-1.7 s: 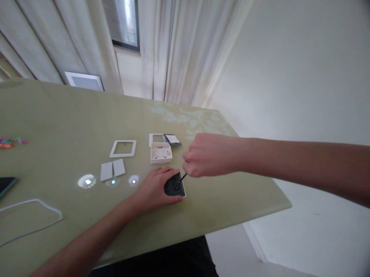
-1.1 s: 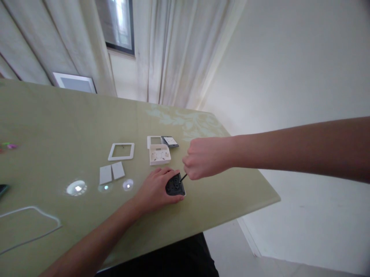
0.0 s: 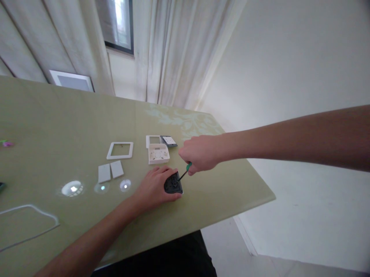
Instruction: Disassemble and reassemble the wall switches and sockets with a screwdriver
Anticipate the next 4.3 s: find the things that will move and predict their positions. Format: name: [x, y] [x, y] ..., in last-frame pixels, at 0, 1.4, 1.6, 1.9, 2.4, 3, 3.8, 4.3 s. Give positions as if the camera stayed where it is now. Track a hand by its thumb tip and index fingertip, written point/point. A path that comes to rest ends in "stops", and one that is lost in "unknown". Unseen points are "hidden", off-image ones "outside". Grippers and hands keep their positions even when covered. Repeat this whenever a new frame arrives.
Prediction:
right hand: [192, 175]/[193, 167] [187, 168]/[183, 172] [185, 170]/[184, 167] [188, 170]/[191, 165] [186, 171]/[198, 168] [190, 167]/[197, 167] [186, 169]/[198, 165] unknown

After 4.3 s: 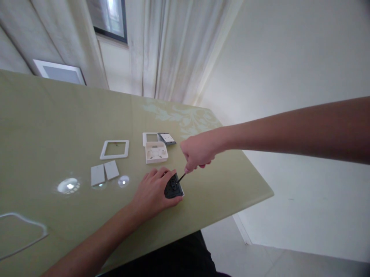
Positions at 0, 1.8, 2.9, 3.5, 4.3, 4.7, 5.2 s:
green-handled screwdriver: hidden hidden [196, 147] [192, 149] [191, 146] [191, 148] [187, 160]
dark switch module in white box: [173, 185] [172, 187] [166, 183] stops
left hand: [179, 196]/[177, 174] [176, 195]/[175, 174] [170, 194]/[175, 168] [165, 198]/[173, 169] [163, 196]/[174, 171] [163, 195]/[174, 172] [164, 193]/[173, 175]

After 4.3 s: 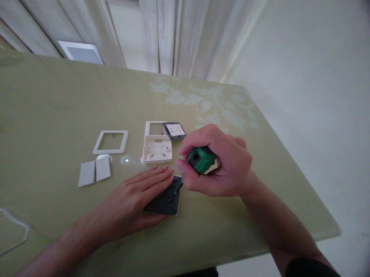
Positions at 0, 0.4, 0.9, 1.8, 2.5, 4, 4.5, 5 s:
green-handled screwdriver: [198, 162] [197, 165] [185, 192] [182, 179] [209, 183] [216, 194] [215, 190] [213, 191]
dark switch module in white box: [164, 195] [164, 195] [163, 194] [166, 185] [168, 180] [168, 183] stops
left hand: [161, 208]/[176, 179] [161, 207]/[176, 180] [163, 204]/[176, 183] [169, 195]/[173, 170] [171, 190]/[175, 168] [171, 192]/[177, 171] [172, 193]/[179, 172] [173, 194]/[179, 173]
right hand: [180, 162]/[180, 154] [178, 163]/[178, 161] [182, 191]/[161, 179] [178, 185]/[155, 167] [190, 170]/[199, 162] [207, 185]/[216, 167] [207, 185]/[214, 155] [213, 185]/[215, 156]

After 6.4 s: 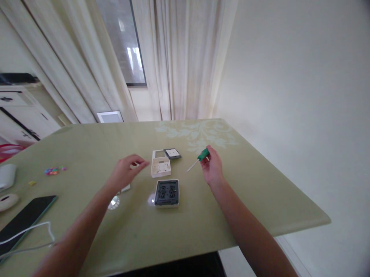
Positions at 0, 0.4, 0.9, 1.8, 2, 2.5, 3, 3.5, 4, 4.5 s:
green-handled screwdriver: [200, 158] [198, 160] [200, 163] [201, 169] [199, 170] [198, 172] stops
dark switch module in white box: [167, 193] [167, 193] [167, 193] [167, 193] [167, 193] [167, 193] [167, 193] [168, 196] [170, 199] [171, 203]
small metal screw: [132, 162] [132, 162] [133, 159] [134, 154] [150, 150] [157, 173] [158, 177] [158, 180] [159, 185] [159, 189]
left hand: [149, 163]/[147, 166] [134, 163]/[131, 159] [132, 163]/[135, 164] [131, 165]/[133, 169] [149, 171]/[152, 169] [159, 186]/[163, 191] [159, 192]/[162, 195] [159, 194]/[161, 199] [161, 199]/[163, 202] [162, 204]/[162, 205]
right hand: [207, 144]/[208, 149] [205, 144]/[205, 148] [204, 145]/[203, 149] [200, 148]/[201, 150] [199, 149]/[199, 151] [196, 150]/[198, 153] stops

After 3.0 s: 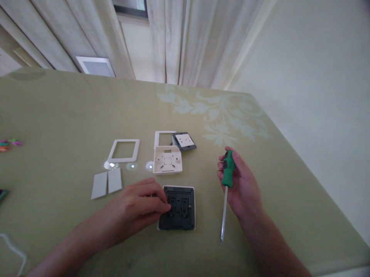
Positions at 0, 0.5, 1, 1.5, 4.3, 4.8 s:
green-handled screwdriver: [227, 184] [227, 185] [227, 185] [227, 186] [163, 228] [167, 211]
dark switch module in white box: [177, 208] [178, 212] [181, 219] [182, 222] hidden hidden
small metal screw: [169, 209] [168, 214] [170, 222] [171, 228] hidden hidden
left hand: [165, 208]/[169, 215] [164, 210]/[168, 218] [168, 220]/[170, 223] [169, 224]/[169, 227] unknown
right hand: [232, 151]/[226, 150] [232, 151]/[226, 149] [234, 153]/[227, 149] [232, 152]/[226, 150] [140, 257]/[144, 205] [169, 228]/[142, 185]

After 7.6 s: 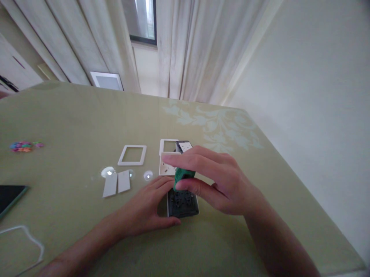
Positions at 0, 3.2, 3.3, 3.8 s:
green-handled screwdriver: [183, 177] [180, 185] [183, 183] [185, 178]
right hand: [179, 183]/[167, 165] [178, 193]/[157, 174] [176, 193]/[165, 175] [179, 193]/[176, 175]

